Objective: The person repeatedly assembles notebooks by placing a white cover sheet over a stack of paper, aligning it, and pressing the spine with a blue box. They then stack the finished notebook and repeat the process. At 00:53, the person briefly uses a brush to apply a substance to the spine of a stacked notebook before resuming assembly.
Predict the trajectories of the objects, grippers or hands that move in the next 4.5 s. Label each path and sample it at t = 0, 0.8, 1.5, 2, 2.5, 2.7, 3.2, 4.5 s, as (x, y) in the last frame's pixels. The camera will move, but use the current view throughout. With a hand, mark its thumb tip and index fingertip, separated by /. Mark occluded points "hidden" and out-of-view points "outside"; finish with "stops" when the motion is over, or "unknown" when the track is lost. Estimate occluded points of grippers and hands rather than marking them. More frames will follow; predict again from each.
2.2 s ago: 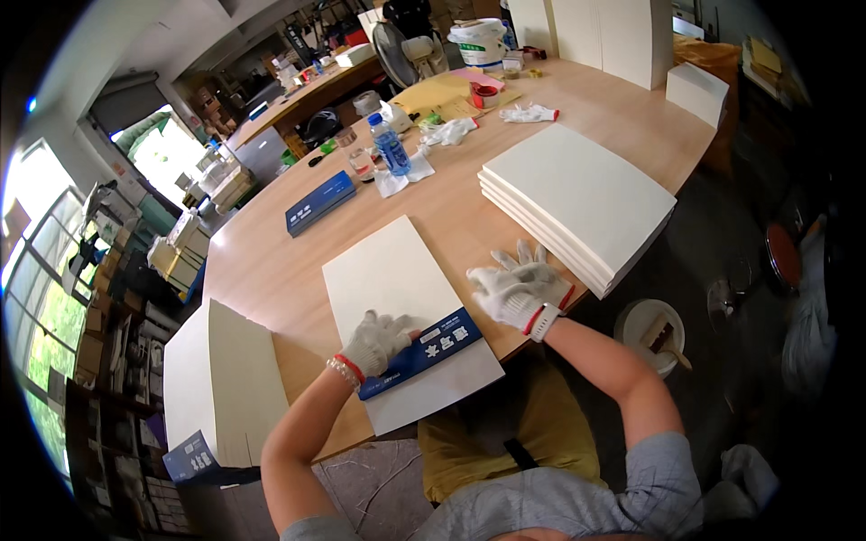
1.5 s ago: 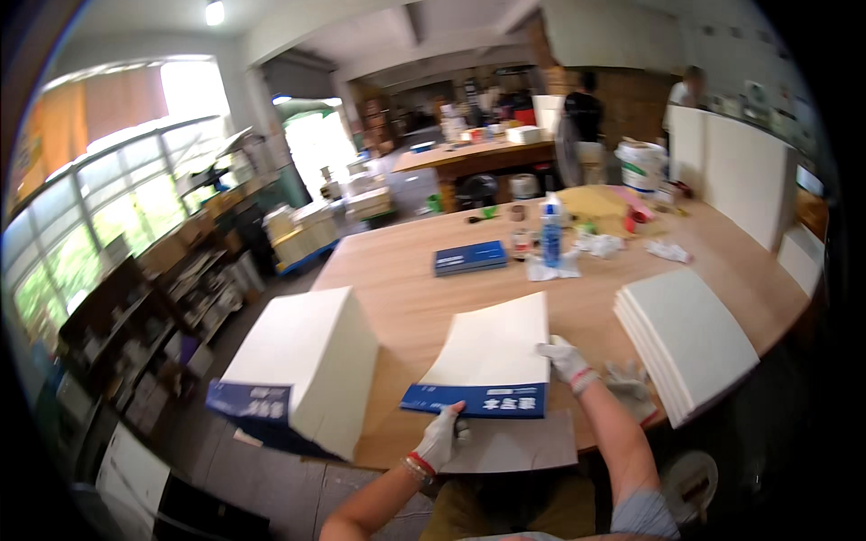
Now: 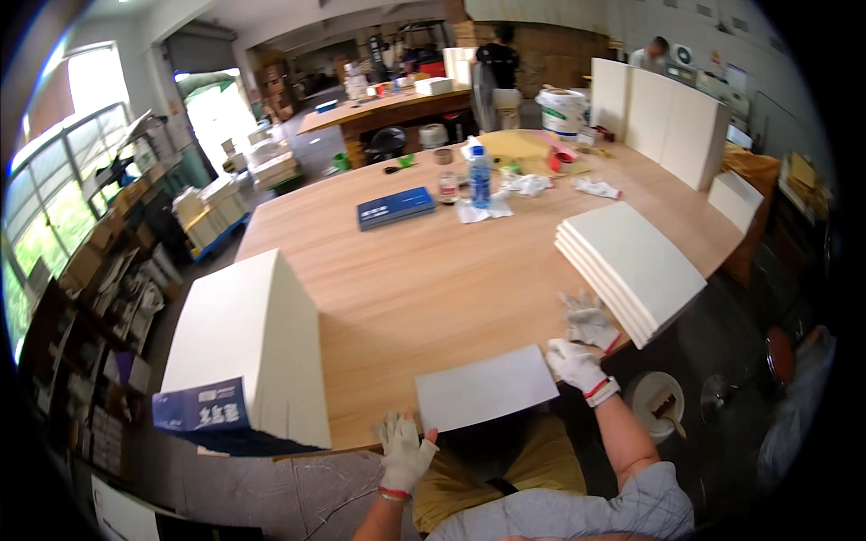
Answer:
white paper pad: (636, 260) (646, 259) (628, 247) (470, 318) (455, 320) (453, 321) (456, 320) (464, 307)
blue spine strip with white back: (486, 387) (486, 387) (486, 387) (486, 387) (486, 387) (486, 387) (486, 387) (485, 361)
left hand: (434, 437)/(408, 413) (618, 288)/(630, 302) (585, 259)/(591, 260) (416, 344)/(418, 337) (406, 370)/(390, 362) (424, 417)/(403, 393) (430, 423)/(407, 391) (438, 377)/(497, 351)
right hand: (547, 353)/(549, 346) (608, 348)/(620, 321) (631, 329)/(629, 316) (515, 322)/(517, 321) (504, 320)/(509, 318) (506, 321)/(510, 317) (510, 321)/(517, 319) (552, 315)/(554, 300)

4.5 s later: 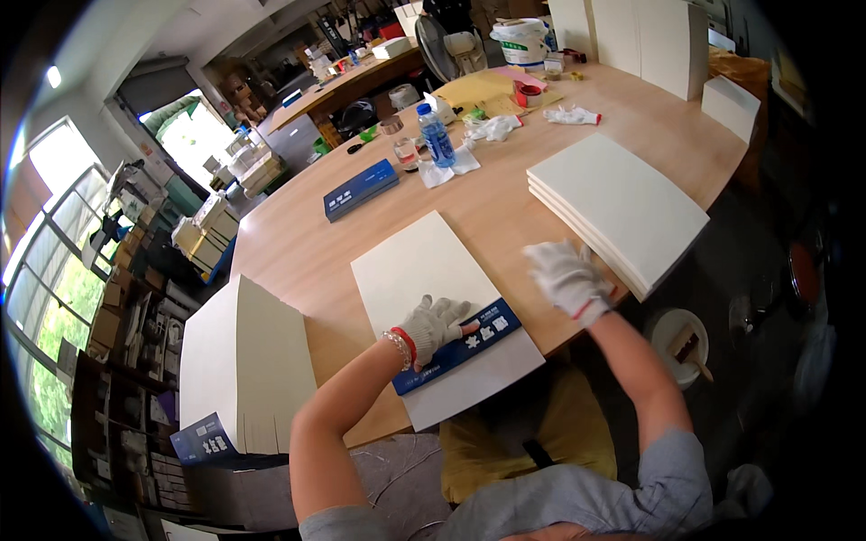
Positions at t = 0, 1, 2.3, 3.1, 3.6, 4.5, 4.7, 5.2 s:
white paper pad: (426, 291) (428, 286) (353, 304) (210, 361) stops
white paper pad: (620, 203) (620, 203) (620, 203) (620, 203) (620, 203) (599, 191) (485, 275) (433, 300)
blue spine strip with white back: (457, 346) (463, 340) (355, 385) (204, 434) (197, 440) stops
white work glove with red cuff: (579, 270) (396, 393) (573, 276) stops
left hand: (419, 366)/(478, 326) (419, 357)/(479, 331) (354, 386)/(354, 381) (201, 441)/(185, 454) (542, 275)/(552, 262) (532, 223)/(541, 223) (424, 309)/(431, 289) (390, 341)/(386, 335)
right hand: (532, 277)/(531, 259) (413, 412)/(394, 383) (419, 268)/(409, 260) (246, 332)/(259, 329) (583, 308)/(590, 295) (635, 286)/(613, 280) (571, 252)/(555, 260) (491, 292)/(496, 289)

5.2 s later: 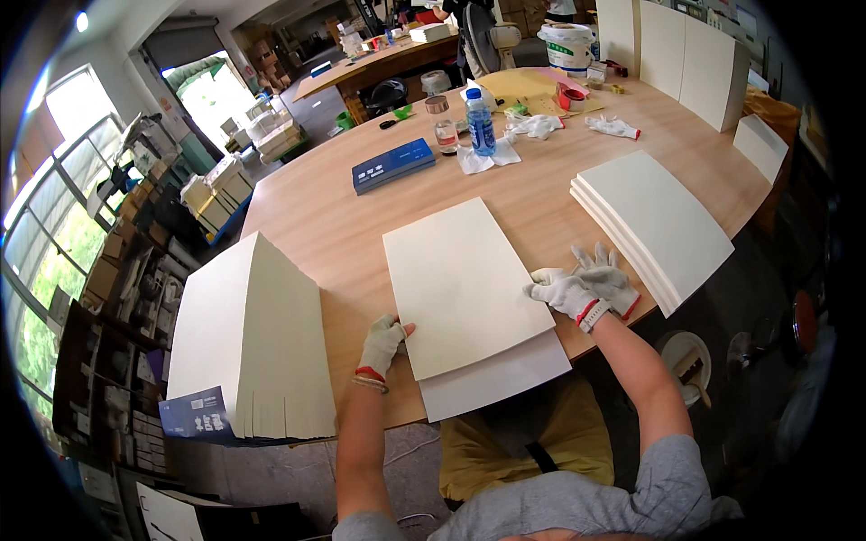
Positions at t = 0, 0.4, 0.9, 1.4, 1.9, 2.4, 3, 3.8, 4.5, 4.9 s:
white paper pad: (463, 287) (462, 285) (466, 285) (467, 284) (466, 273) (466, 279) (472, 269) (472, 282) (260, 323) (192, 345)
blue spine strip with white back: (495, 377) (495, 377) (495, 377) (504, 374) (477, 344) (484, 339) (499, 336) (483, 332) (275, 408) (201, 408)
white work glove with red cuff: (605, 280) (605, 280) (605, 280) (605, 280) (605, 280) (605, 278) (415, 381) (601, 283) stops
left hand: (411, 324)/(406, 317) (432, 397)/(409, 364) (431, 398)/(406, 363) (459, 404)/(454, 347) (432, 357)/(420, 359) (449, 348)/(510, 321) (453, 343)/(513, 328) (458, 353)/(487, 363) (275, 403)/(255, 380) (189, 408)/(172, 419)
right hand: (523, 287)/(525, 285) (525, 295)/(531, 290) (525, 296)/(536, 295) (523, 329)/(523, 322) (515, 328)/(525, 318) (567, 275)/(574, 249) (415, 396)/(405, 377) (514, 272)/(520, 277) (371, 262)/(364, 253) (235, 303)/(260, 293)

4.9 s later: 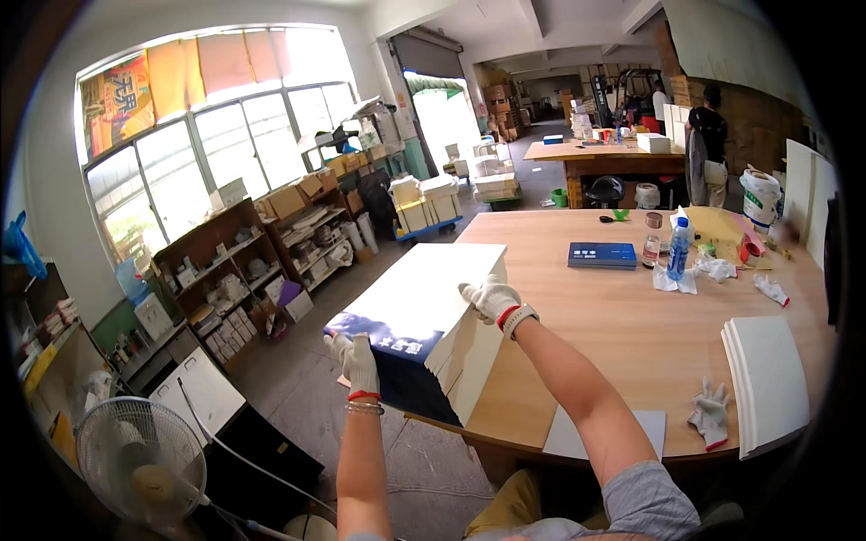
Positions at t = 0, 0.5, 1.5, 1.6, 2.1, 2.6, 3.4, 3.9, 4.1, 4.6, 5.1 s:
white paper pad: (419, 291) (424, 290) (454, 283) stops
white paper pad: (771, 376) (771, 376) (776, 377) (781, 371) (757, 362) (620, 370) (617, 371) (625, 360) stops
blue spine strip with white back: (605, 434) (605, 434) (605, 434) (605, 434) (605, 434) (605, 434) (605, 434) (609, 449) (613, 444) (602, 417) (612, 416)
left hand: (360, 332)/(328, 330) (508, 399)/(476, 378) (750, 388)/(752, 415) (759, 381)/(757, 408) (708, 357)/(713, 359) (565, 377)/(566, 374) (541, 441)/(540, 410) (562, 453)/(592, 406) (562, 443)/(587, 411) (568, 409)/(557, 404) (579, 405)/(635, 410)
right hand: (461, 286)/(480, 292) (471, 309)/(460, 300) (713, 464)/(718, 458) (715, 465)/(718, 461) (754, 424)/(743, 418) (662, 386)/(666, 386) (658, 390)/(665, 394) (646, 410)/(647, 410) (661, 408)/(675, 399) (639, 413)/(651, 413) (697, 405)/(698, 390)

